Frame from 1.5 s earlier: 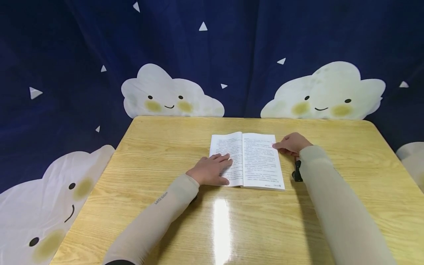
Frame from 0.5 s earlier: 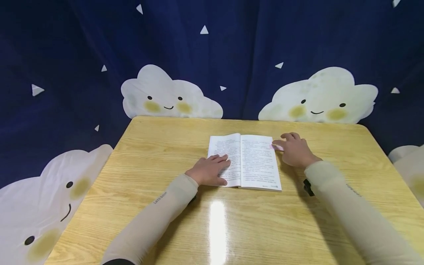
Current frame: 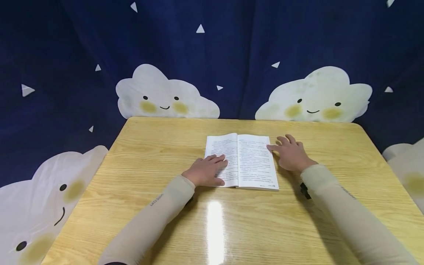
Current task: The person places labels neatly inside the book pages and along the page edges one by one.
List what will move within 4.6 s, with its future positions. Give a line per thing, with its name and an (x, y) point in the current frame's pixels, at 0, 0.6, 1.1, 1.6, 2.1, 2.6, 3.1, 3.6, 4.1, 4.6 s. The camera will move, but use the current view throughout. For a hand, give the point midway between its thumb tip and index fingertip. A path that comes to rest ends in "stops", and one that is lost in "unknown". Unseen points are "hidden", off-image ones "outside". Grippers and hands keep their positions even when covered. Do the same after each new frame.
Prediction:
right hand: (276, 151) (275, 148) (277, 150) (276, 150) (278, 151) (275, 150) (285, 148) (304, 155) (308, 161) (305, 163)

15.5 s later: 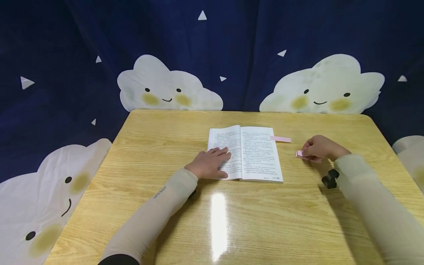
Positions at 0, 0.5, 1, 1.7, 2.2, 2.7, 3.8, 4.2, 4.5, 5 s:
pink sticky label: (301, 153) (302, 153) (302, 153) (299, 154) (291, 152) (279, 151) (276, 151) stops
right hand: (304, 155) (304, 154) (304, 153) (301, 155) (294, 152) (282, 151) (279, 152) (280, 155) stops

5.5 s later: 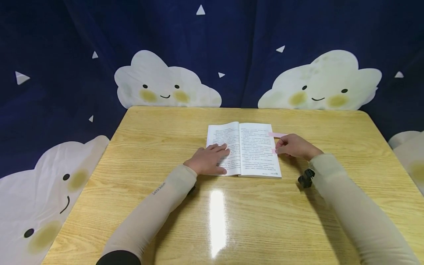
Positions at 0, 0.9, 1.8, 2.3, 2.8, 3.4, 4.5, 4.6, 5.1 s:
pink sticky label: (274, 150) (277, 152) (279, 153) (279, 155) (280, 156) (280, 157) hidden hidden (280, 154)

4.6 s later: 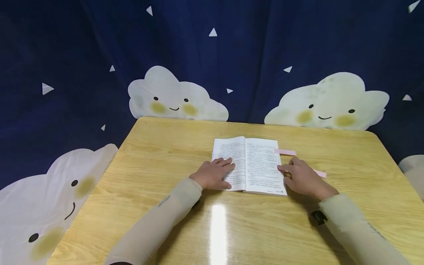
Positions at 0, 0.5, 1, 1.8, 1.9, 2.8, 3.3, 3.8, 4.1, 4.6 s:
pad of pink sticky labels: (320, 174) (320, 174) (320, 174) (320, 174) (320, 174) (320, 174) (306, 174) (309, 174) stops
right hand: (282, 171) (284, 172) (282, 175) (307, 170) (310, 169) (315, 171) (317, 173) (320, 177) (322, 178) (325, 179)

